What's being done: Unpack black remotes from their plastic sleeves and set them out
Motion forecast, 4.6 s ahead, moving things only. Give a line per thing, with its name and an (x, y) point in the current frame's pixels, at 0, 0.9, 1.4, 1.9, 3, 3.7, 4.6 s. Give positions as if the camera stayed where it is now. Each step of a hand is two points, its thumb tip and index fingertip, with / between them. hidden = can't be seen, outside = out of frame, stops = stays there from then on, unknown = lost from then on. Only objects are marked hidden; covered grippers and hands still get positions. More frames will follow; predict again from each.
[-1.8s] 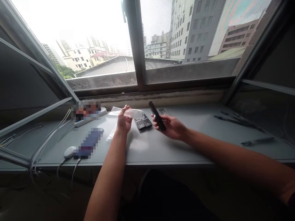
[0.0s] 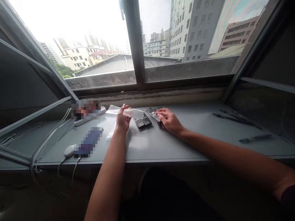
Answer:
black remote: (155, 115) (146, 116) (147, 114) (142, 118) (143, 117) (147, 111) (147, 111)
clear plastic sleeve: (126, 112) (122, 112) (127, 106) (127, 104) (130, 107) (136, 104) (136, 104)
left hand: (125, 105)/(127, 106) (118, 107)/(119, 108) (138, 107)/(137, 105) (133, 105)/(135, 104) (131, 103)/(136, 102) (138, 107)/(136, 110) (136, 107)/(134, 111)
right hand: (156, 115)/(154, 115) (159, 118)/(155, 120) (157, 117)/(152, 116) (153, 127)/(146, 123) (153, 126)/(147, 122) (154, 122)/(150, 118) (154, 123)/(151, 118)

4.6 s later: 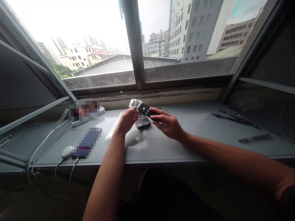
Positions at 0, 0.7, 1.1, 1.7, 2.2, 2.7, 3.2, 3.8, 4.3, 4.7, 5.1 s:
black remote: (146, 111) (143, 115) (142, 115) (146, 112) (148, 113) (148, 113) (140, 117) (141, 117) (142, 115) (143, 114) (145, 110)
clear plastic sleeve: (135, 104) (132, 107) (128, 103) (134, 106) (135, 107) (132, 107) (124, 109) (127, 110) (131, 108) (132, 108) (135, 104)
left hand: (135, 107)/(133, 111) (127, 103)/(135, 104) (131, 104)/(134, 101) (134, 103)/(137, 111) (138, 107)/(135, 115) (135, 104)/(138, 115) (126, 102)/(132, 101) (134, 105)/(137, 107) (139, 108)/(144, 110) (141, 109)/(143, 110) (139, 106)/(141, 111)
right hand: (154, 123)/(150, 119) (153, 126)/(148, 122) (153, 127)/(147, 123) (154, 124)/(149, 120) (155, 122)/(150, 116) (154, 124)/(149, 117) (152, 128)/(145, 121) (151, 128)/(146, 117) (150, 127)/(147, 115) (151, 126)/(148, 115) (153, 123)/(150, 112)

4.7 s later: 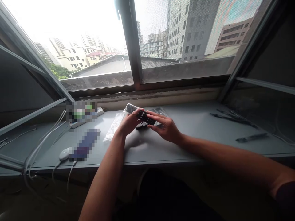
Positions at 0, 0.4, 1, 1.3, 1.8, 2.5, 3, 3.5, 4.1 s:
clear plastic sleeve: (130, 109) (133, 105) (130, 104) (131, 107) (132, 111) (138, 113) (136, 115) (140, 113) (140, 116)
left hand: (139, 109)/(141, 110) (137, 107)/(140, 111) (146, 115)/(143, 124) (131, 104)/(137, 108) (130, 104)/(134, 107) (146, 116)/(150, 118) (135, 107)/(138, 106) (142, 112)/(146, 111) (138, 109)/(143, 109)
right hand: (149, 127)/(146, 115) (151, 124)/(148, 112) (150, 124)/(149, 112) (149, 126)/(147, 114) (147, 136)/(143, 118) (148, 132)/(149, 133) (150, 131)/(149, 130) (152, 127)/(153, 127) (150, 130)/(152, 127)

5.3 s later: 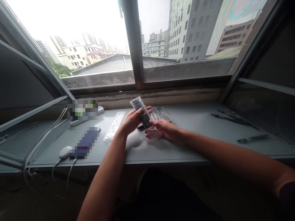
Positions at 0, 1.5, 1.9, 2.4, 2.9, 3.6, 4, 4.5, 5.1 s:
black remote: (142, 114) (148, 121) (149, 119) (148, 117) (149, 118) (145, 113) (146, 114) (151, 108) (149, 117)
clear plastic sleeve: (142, 114) (148, 120) (149, 118) (148, 116) (148, 117) (144, 111) (145, 113) (150, 107) (149, 117)
left hand: (142, 109)/(146, 108) (147, 113)/(146, 118) (146, 118)/(151, 119) (147, 117)/(153, 114) (147, 118)/(154, 117) (146, 113)/(147, 113) (147, 114)/(147, 114) (138, 110)/(139, 112) (141, 118)/(145, 117)
right hand: (150, 120)/(149, 127) (148, 137)/(149, 138) (150, 131)/(149, 137) (152, 126)/(153, 132) (152, 127)/(154, 131) (151, 121)/(149, 108) (151, 122)/(146, 114) (155, 115)/(154, 110) (151, 126)/(150, 117)

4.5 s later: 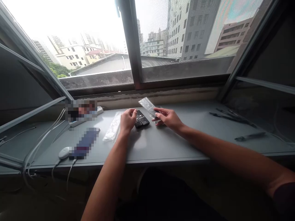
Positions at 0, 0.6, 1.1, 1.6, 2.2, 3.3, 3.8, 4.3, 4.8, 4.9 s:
black remote: (150, 108) (148, 117) (148, 119) (148, 119) (148, 119) hidden (149, 121) stops
clear plastic sleeve: (149, 107) (148, 116) (147, 118) (148, 118) (148, 118) hidden (149, 121) stops
black remote: (138, 122) (133, 117) (133, 118) (133, 125) stops
clear plastic sleeve: (113, 126) (113, 126) (113, 126) (113, 126) (112, 127) (141, 112) (133, 110) (127, 107) stops
left hand: (137, 110)/(138, 112) (140, 118)/(144, 117) (138, 116)/(143, 116) (125, 115)/(127, 116) (125, 116)/(124, 115) (138, 108)/(138, 104) (126, 104)/(127, 103) (137, 110)/(140, 106) stops
right hand: (154, 114)/(152, 109) (151, 125)/(149, 116) (150, 125)/(150, 122) (151, 124)/(151, 125) (151, 123)/(151, 124) (149, 129)/(146, 125) (151, 120)/(150, 118) (153, 119)/(149, 112) stops

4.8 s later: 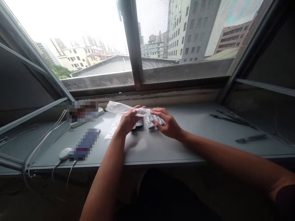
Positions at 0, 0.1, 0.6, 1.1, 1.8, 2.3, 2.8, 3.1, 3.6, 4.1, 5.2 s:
clear plastic sleeve: (129, 109) (128, 111) (129, 112) (129, 113) (129, 113) (132, 113) (132, 112) (134, 112) stops
left hand: (138, 111)/(140, 107) (138, 111)/(140, 107) (139, 111)/(139, 113) (141, 111)/(142, 109) (143, 113)/(144, 108) (141, 110)/(145, 112) (134, 108)/(141, 108) (133, 107)/(140, 107) (132, 107)/(138, 107) (130, 106)/(136, 106) (117, 104)/(130, 106)
right hand: (153, 121)/(149, 114) (153, 122)/(149, 114) (155, 120)/(149, 114) (154, 121)/(148, 115) (153, 122)/(149, 117) (151, 126)/(146, 118) (150, 129)/(145, 116) (150, 132)/(143, 116) (150, 134)/(141, 122) (151, 133)/(145, 114) (150, 132)/(143, 117)

